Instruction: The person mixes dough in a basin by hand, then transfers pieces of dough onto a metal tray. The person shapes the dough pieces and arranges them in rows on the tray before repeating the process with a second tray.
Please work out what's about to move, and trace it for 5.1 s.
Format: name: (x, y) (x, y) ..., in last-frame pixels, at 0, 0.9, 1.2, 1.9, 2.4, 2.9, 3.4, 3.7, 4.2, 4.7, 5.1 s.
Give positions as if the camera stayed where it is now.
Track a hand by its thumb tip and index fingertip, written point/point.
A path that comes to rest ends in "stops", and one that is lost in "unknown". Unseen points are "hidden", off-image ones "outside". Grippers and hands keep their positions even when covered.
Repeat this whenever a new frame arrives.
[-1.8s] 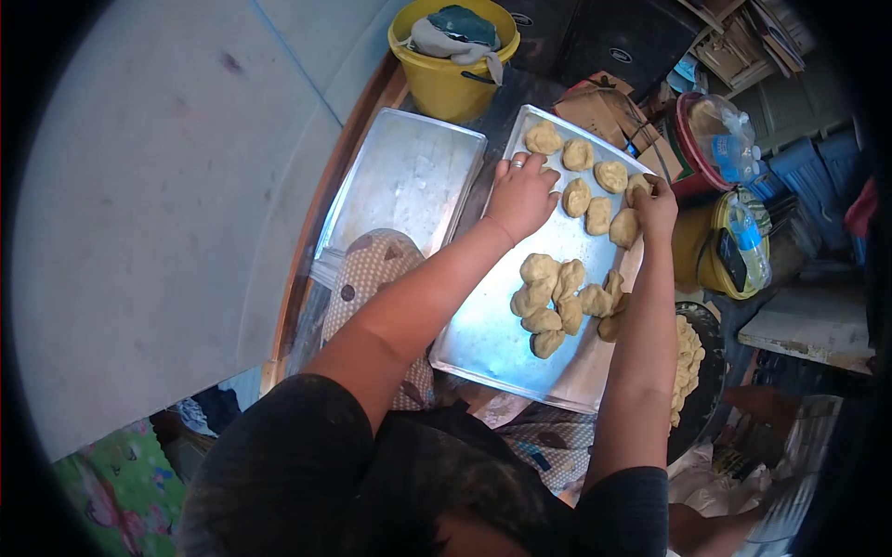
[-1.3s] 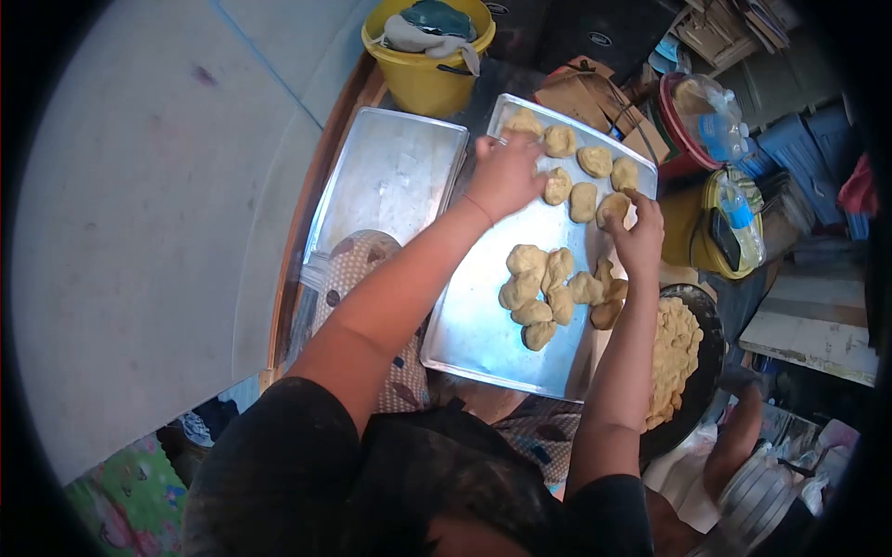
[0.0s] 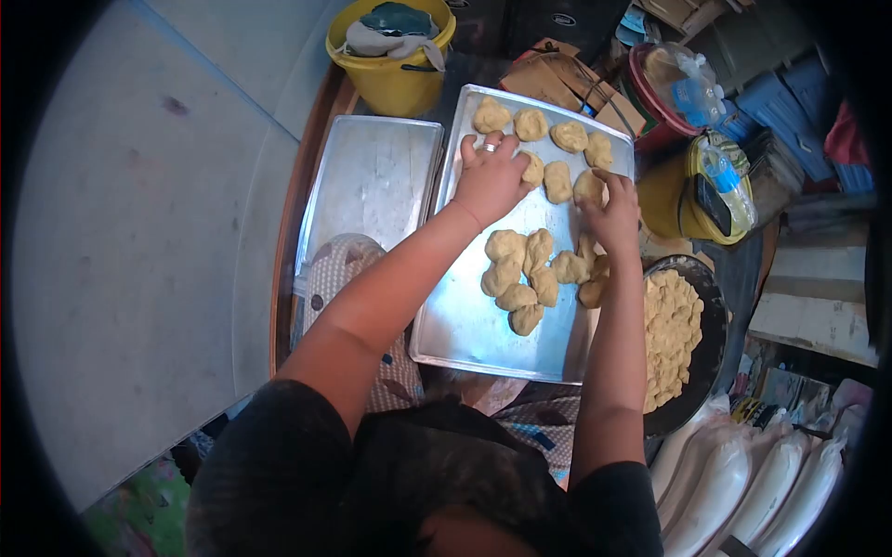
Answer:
dough piece: (505, 246) (505, 246) (506, 250) (490, 224) (479, 206) stops
dough piece: (569, 267) (569, 267) (569, 267) (569, 267) (569, 267) (578, 219) (556, 236) stops
dough piece: (499, 276) (499, 276) (499, 276) (499, 276) (499, 276) (499, 276) (484, 276) (474, 277) (472, 270) (469, 263) (467, 257)
dough piece: (545, 285) (545, 285) (545, 285) (545, 285) (545, 285) (545, 285) (545, 285) (545, 285) (509, 269) (515, 276) (510, 280)
dough piece: (516, 297) (516, 297) (516, 297) (516, 297) (516, 297) (516, 297) (516, 297) (516, 297) (506, 298) (532, 318) (549, 301)
left hand: (524, 189)/(522, 163) (487, 174)/(483, 145) (503, 233)/(510, 206) (495, 221)/(502, 198) (532, 248)/(537, 229) (532, 246)/(540, 226) (531, 250)/(538, 230) (474, 294)/(482, 274) (493, 281)/(499, 255) (509, 273)/(508, 262) (535, 298)/(542, 274)
right hand: (582, 198)/(596, 171) (594, 184)/(610, 159) (574, 227)/(583, 196) (546, 262)/(542, 246) (597, 219)/(606, 217) (571, 240)/(585, 223) (593, 269)/(606, 238) (577, 297)/(596, 263) (507, 310)/(526, 282) (535, 319)/(550, 302) (603, 281)/(620, 262)

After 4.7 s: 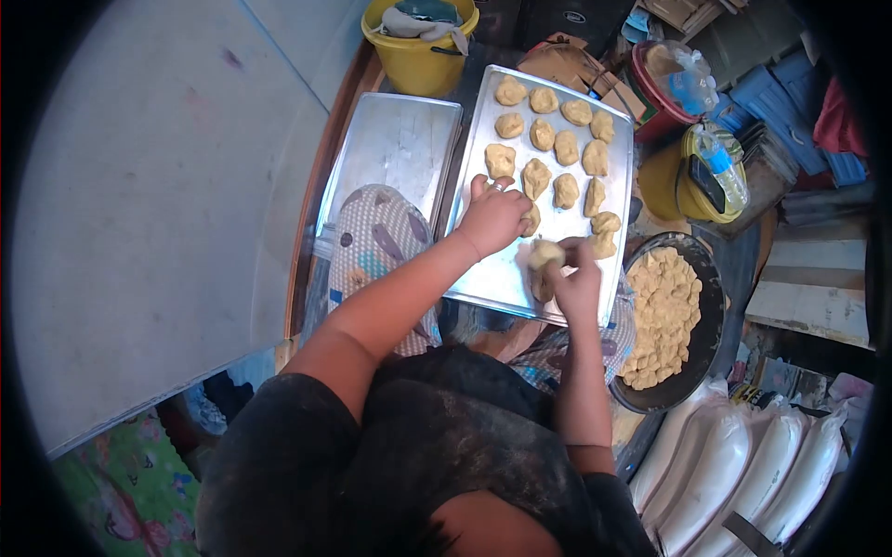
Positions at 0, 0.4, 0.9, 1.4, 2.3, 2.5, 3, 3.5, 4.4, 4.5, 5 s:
metal baking tray: (539, 195) (539, 195) (539, 195) (539, 195) (539, 195) (539, 195) (538, 196) (513, 187) (509, 188) (514, 193) (498, 180)
dough piece: (490, 208) (488, 201) (488, 201) (488, 201) (494, 208) (494, 211) (463, 212) stops
dough piece: (530, 220) (523, 219) (515, 217) (505, 215) stops
dough piece: (545, 255) (560, 241) (560, 234) (545, 221) stops
dough piece: (605, 223) (605, 223) (588, 246) (577, 223) stops
dough piece: (602, 245) (595, 247) (600, 263) (597, 288) (515, 267) (521, 269) (513, 262) stops
left hand: (525, 218)/(523, 209) (547, 240)/(553, 220) (546, 242)/(562, 228) (508, 286)/(510, 281) (490, 213)/(497, 188) (492, 219)/(498, 194) (474, 176)/(466, 172) (453, 197)/(442, 183) (518, 290)/(517, 252) (555, 312)/(565, 277) (549, 324)/(563, 303)
right hand: (548, 255)/(561, 242) (607, 232)/(621, 217) (594, 259)/(603, 236) (583, 280)/(611, 250) (510, 275)/(515, 246) (516, 275)/(526, 253) (618, 214)/(612, 215) (584, 181)/(583, 180) (640, 275)/(653, 265) (635, 307)/(654, 308) (641, 325)/(653, 317)

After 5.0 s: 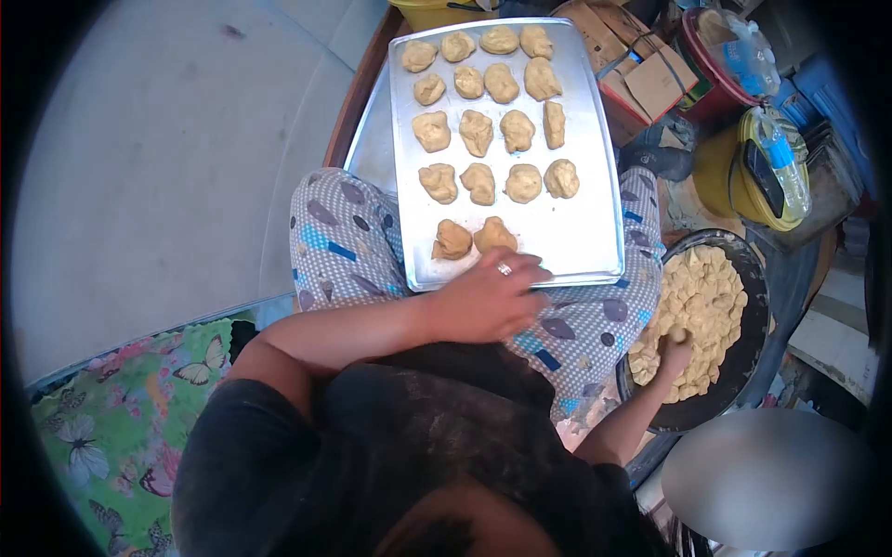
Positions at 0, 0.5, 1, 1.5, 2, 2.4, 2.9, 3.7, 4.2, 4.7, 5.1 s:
metal baking tray: (502, 150) (502, 150) (502, 150) (502, 150) (502, 150) (502, 150) (498, 145) (491, 127) (485, 129) (479, 131) (440, 151)
metal baking tray: (374, 139) (374, 139) (374, 139) (374, 139) (374, 139) (374, 139) (374, 139) (413, 133) (410, 128) (325, 107) (208, 159)
dough piece: hidden (555, 246) (579, 225) (568, 218) (568, 218) (575, 220) (580, 221) stops
left hand: (525, 319)/(546, 298) (508, 247)/(519, 226) (537, 244)/(542, 239) (510, 194)/(521, 172) (486, 196)/(493, 167) (483, 260)/(500, 228) (404, 194)/(394, 162) (423, 188)/(419, 198) (410, 174)/(412, 186) (311, 114)/(322, 121) (179, 261)/(199, 232)
right hand: (668, 333)/(685, 326) (544, 245)/(561, 201) (584, 226)/(597, 215) (568, 183)/(575, 157) (558, 134)/(562, 103) (570, 241)/(582, 210) (503, 226)/(506, 181) (419, 201)/(430, 158) unknown

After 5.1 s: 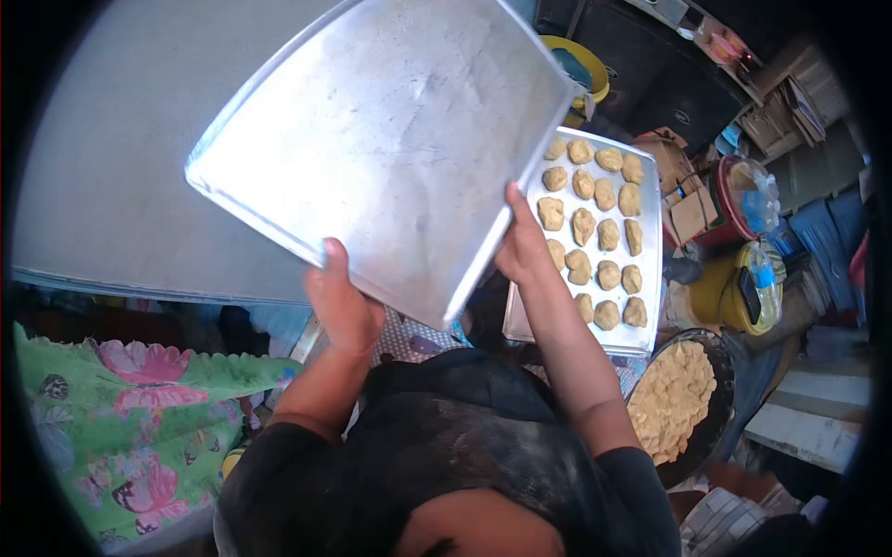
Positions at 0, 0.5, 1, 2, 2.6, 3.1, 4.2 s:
metal baking tray: (397, 146) (614, 215) (590, 245) (584, 243) (595, 251) (635, 280) (628, 248)
black phone: (748, 295) (748, 295) (748, 295) (748, 295) (748, 295) (748, 295) (679, 289)
left hand: (329, 235)/(351, 214) (453, 223)/(509, 234) (522, 265)/(508, 255) (525, 274)/(507, 241) (533, 268)/(514, 227) (655, 372)/(676, 361) (668, 306)/(679, 293)
right hand: (511, 184)/(490, 183) (702, 254)/(680, 239) (651, 261)/(658, 254) (601, 214)/(625, 192) (649, 242)/(680, 220) (624, 416)/(638, 416) (664, 286)/(682, 300)

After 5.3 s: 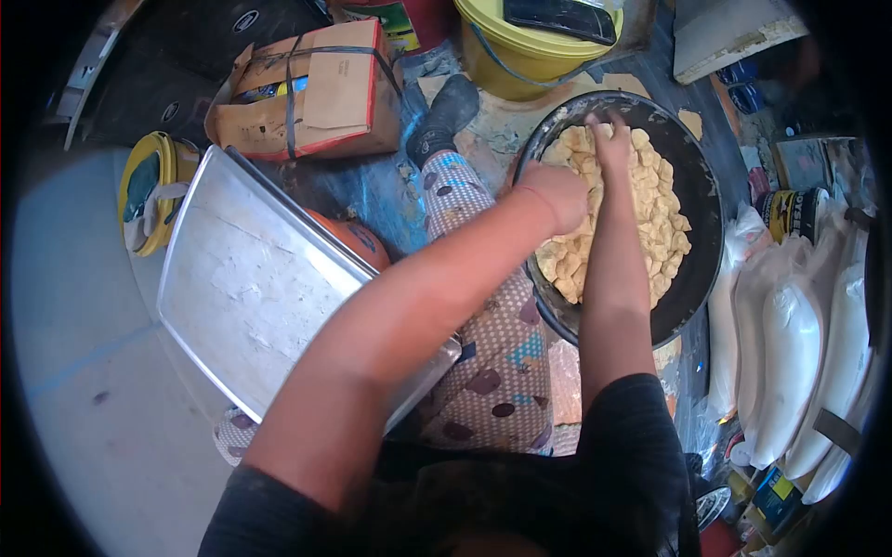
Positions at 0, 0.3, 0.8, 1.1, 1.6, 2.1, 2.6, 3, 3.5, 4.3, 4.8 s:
clump of dough pieces: hidden hidden hidden hidden hidden hidden hidden (552, 269) (560, 275) (610, 217) (229, 423)
left hand: (565, 207)/(564, 199) (541, 204)/(553, 161) (555, 199)/(556, 155) (555, 213)/(557, 188) (558, 204)/(555, 182) (557, 217)/(548, 207) (559, 232)/(550, 211) (552, 251)/(547, 226) (540, 270)/(540, 243) (562, 231)/(577, 161) (272, 378)/(218, 349)
right hand: (579, 123)/(605, 108) (558, 225)/(566, 198) (554, 235)/(563, 201) (590, 197)/(612, 183) (609, 192)/(630, 189) (585, 176)/(604, 162) (588, 226)/(591, 204) (564, 275)/(571, 248) (549, 284)/(582, 253) (608, 223)/(620, 169) (273, 343)/(220, 306)

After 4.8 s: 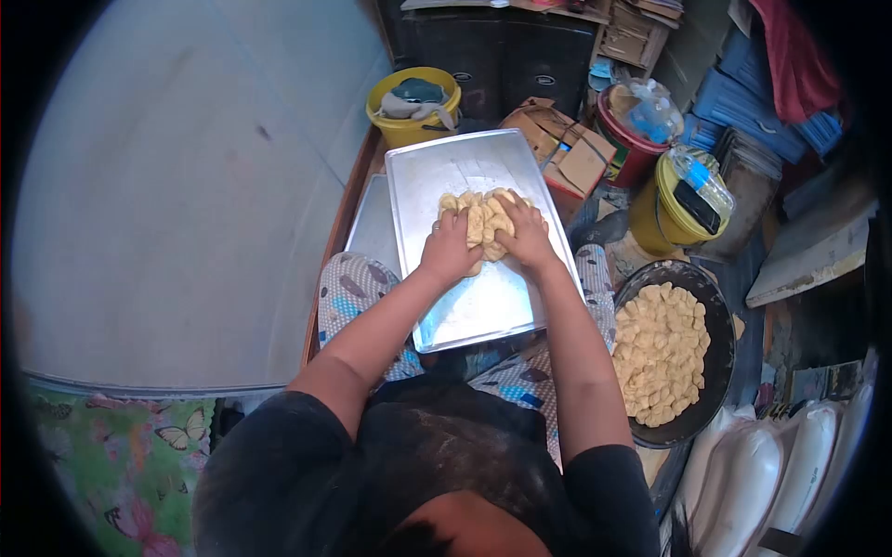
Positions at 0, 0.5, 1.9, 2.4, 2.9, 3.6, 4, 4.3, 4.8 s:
clump of dough pieces: (488, 223) (460, 215) stops
dough piece: hidden hidden (491, 220) (509, 166) stops
dough piece: hidden hidden hidden (532, 214) (536, 170) stops
dough piece: hidden hidden (450, 222) (450, 222) (448, 206) (445, 184) (447, 182) (439, 185) (439, 185)
dough piece: hidden hidden hidden hidden hidden (482, 222) (492, 206) (498, 189) (506, 192)
left hand: (483, 247)/(469, 203) (416, 230)/(412, 226) (454, 164)/(448, 156) (483, 167)/(489, 151) (514, 170)/(513, 159) (442, 183)/(437, 175) (456, 180)/(446, 168) (473, 191)/(480, 185) (497, 197)/(509, 194)
right hand: (502, 233)/(499, 190) (549, 196)/(534, 210) (488, 158)/(497, 142) (519, 168)/(531, 150) (536, 171)/(547, 159) (479, 179)/(488, 172) (489, 202)/(496, 192) (500, 216)/(513, 202) (527, 191)/(543, 178)

